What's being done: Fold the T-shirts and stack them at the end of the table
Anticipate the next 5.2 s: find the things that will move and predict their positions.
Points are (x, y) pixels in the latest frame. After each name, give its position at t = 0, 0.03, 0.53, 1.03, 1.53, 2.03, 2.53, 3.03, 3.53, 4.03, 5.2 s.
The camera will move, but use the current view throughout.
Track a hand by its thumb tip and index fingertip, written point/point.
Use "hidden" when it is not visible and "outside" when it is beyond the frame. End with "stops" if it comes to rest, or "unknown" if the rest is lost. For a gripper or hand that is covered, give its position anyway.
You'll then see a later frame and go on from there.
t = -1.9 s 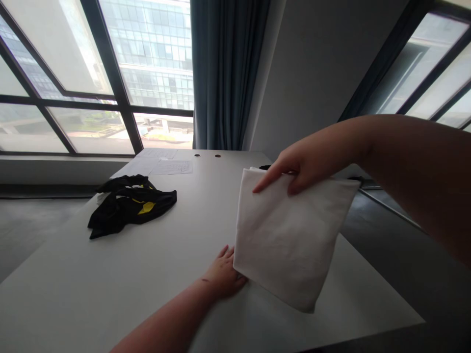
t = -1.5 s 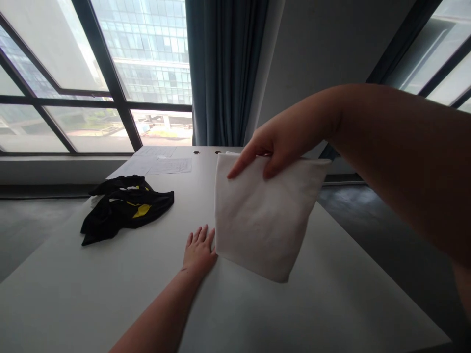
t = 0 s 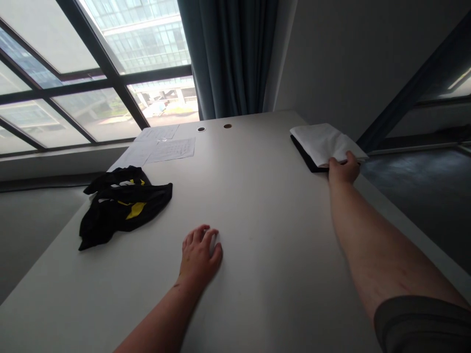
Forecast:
black T-shirt with yellow and white print: (132, 206) (132, 206) (132, 206) (132, 206) (132, 206) (132, 206) (132, 206) (129, 205) (161, 221) (203, 240) (223, 262)
left hand: (215, 244)/(216, 233) (215, 244)/(216, 233) (215, 245)/(217, 233) (215, 245)/(217, 233) (215, 246)/(217, 233) (212, 242)/(213, 231) (169, 220)/(165, 204) (153, 211)/(153, 203) (195, 241)/(198, 229) (205, 247)/(208, 227) (200, 245)/(204, 243)
right hand: (330, 159)/(338, 151) (330, 159)/(338, 151) (307, 166)/(314, 153) (314, 167)/(310, 161) (302, 184)/(306, 175) (261, 217)/(271, 203) (222, 270)/(231, 240) (216, 261)/(222, 233) (237, 236)/(233, 220) (248, 237)/(243, 220) (247, 238)/(239, 231)

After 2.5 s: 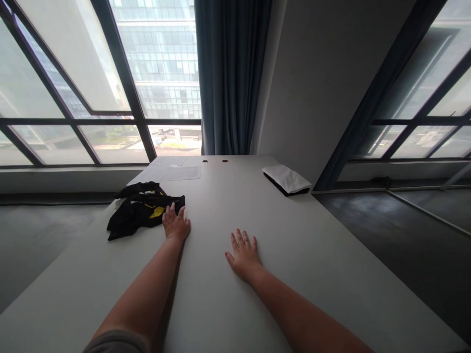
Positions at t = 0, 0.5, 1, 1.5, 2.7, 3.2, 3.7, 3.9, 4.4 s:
black T-shirt with yellow and white print: (152, 209) (152, 208) (180, 219) (213, 231) (229, 240) (230, 249) (232, 246) (237, 245) (236, 247)
left hand: (186, 219)/(184, 207) (172, 213)/(171, 208) (206, 233)/(207, 226) (216, 232)/(218, 220) (215, 227)/(217, 227) (228, 242)/(223, 234) (223, 233)/(226, 237) (234, 251)/(234, 240) (232, 244)/(231, 242)
right hand: (226, 253)/(232, 234) (222, 246)/(225, 229) (237, 227)/(234, 219) (244, 230)/(240, 219) (245, 225)/(240, 220) (247, 225)/(253, 231) (266, 210)/(265, 216) (266, 210)/(266, 208) (246, 229)/(238, 225)

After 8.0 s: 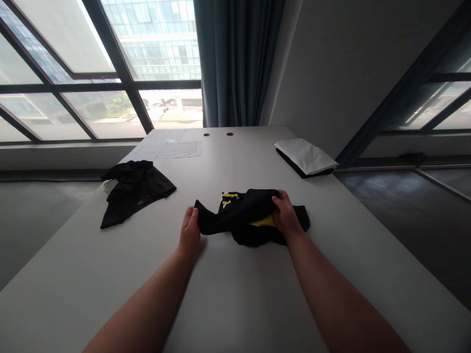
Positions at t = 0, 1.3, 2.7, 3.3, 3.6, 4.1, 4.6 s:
black T-shirt with yellow and white print: (252, 218) (256, 223) (248, 240) (251, 245) (253, 261) (251, 259) (264, 252)
left hand: (197, 208)/(199, 214) (222, 222)/(223, 224) (226, 226)/(228, 210) (222, 227)/(224, 236) (237, 247)/(230, 245) (231, 233)/(230, 244) (232, 235)/(230, 243)
right hand: (272, 197)/(272, 193) (259, 211)/(253, 204) (244, 221)/(254, 229) (256, 209)/(256, 201) (257, 211)/(258, 198) (268, 200)/(261, 199) (292, 196)/(282, 195)

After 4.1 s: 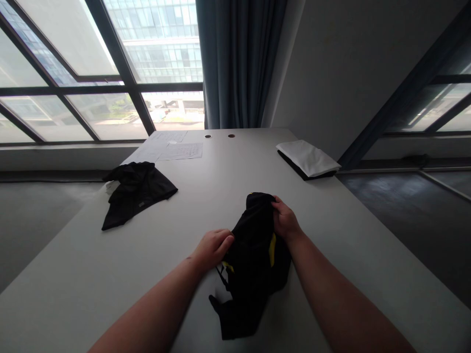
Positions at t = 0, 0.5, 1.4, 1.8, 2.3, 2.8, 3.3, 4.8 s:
black T-shirt with yellow and white print: (253, 263) (266, 255) (261, 249) (259, 239) (258, 235) (259, 235) (261, 229) (264, 258)
left hand: (233, 236)/(232, 247) (234, 238)/(231, 246) (216, 227)/(218, 228) (208, 221)/(208, 220) (227, 235)/(223, 248) (235, 249)/(239, 231) (230, 237)/(231, 230) (224, 228)/(219, 207)
right hand: (270, 202)/(263, 201) (294, 199)/(284, 197) (291, 194)/(286, 194) (300, 195)/(301, 198) (301, 194)/(296, 195) (280, 196)/(285, 184) (261, 234)/(258, 230) (301, 208)/(283, 205)

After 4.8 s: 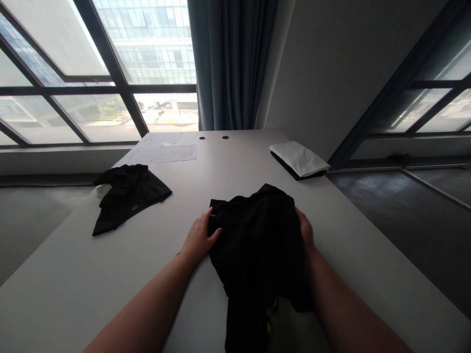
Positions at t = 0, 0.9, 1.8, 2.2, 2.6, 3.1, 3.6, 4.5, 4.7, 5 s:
black T-shirt with yellow and white print: (258, 257) (253, 258) (255, 265) (257, 265) (260, 266) (276, 255) (269, 256) (267, 261) (261, 267) (259, 268)
left hand: (219, 229)/(214, 208) (217, 227)/(213, 229) (218, 238)/(226, 233) (217, 224)/(217, 226) (213, 218)/(211, 220) (221, 232)/(220, 220) (191, 213)/(193, 211) (225, 242)/(230, 215) (224, 239)/(225, 209) (221, 232)/(217, 207)
right hand: (293, 207)/(276, 204) (261, 230)/(251, 214) (250, 238)/(246, 223) (253, 236)/(252, 230) (266, 229)/(264, 231) (282, 215)/(280, 209) (261, 235)/(255, 231) (252, 244)/(241, 232) (247, 251)/(233, 240) (246, 249)/(234, 238)

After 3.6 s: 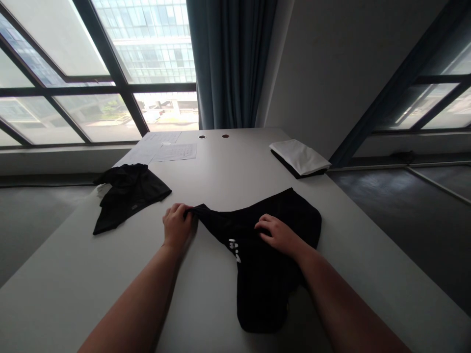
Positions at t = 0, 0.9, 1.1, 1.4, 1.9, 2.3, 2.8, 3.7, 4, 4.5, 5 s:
black T-shirt with yellow and white print: (268, 255) (265, 261) (259, 266) (257, 267) (257, 267) (254, 252) (259, 247) (254, 247) (252, 248) (254, 243) (251, 244)
left hand: (189, 212)/(192, 210) (224, 241)/(228, 214) (223, 238)/(223, 208) (219, 231)/(216, 206) (219, 232)/(223, 218) (192, 207)/(186, 203) (209, 220)/(209, 216) unknown
right hand: (260, 234)/(253, 230) (250, 243)/(240, 232) (245, 250)/(231, 239) (244, 248)/(232, 237) (247, 241)/(243, 241) (262, 225)/(261, 225) (271, 220)/(270, 220) (267, 220)/(263, 217) (254, 235)/(247, 226) (261, 226)/(256, 217) (259, 229)/(255, 218)

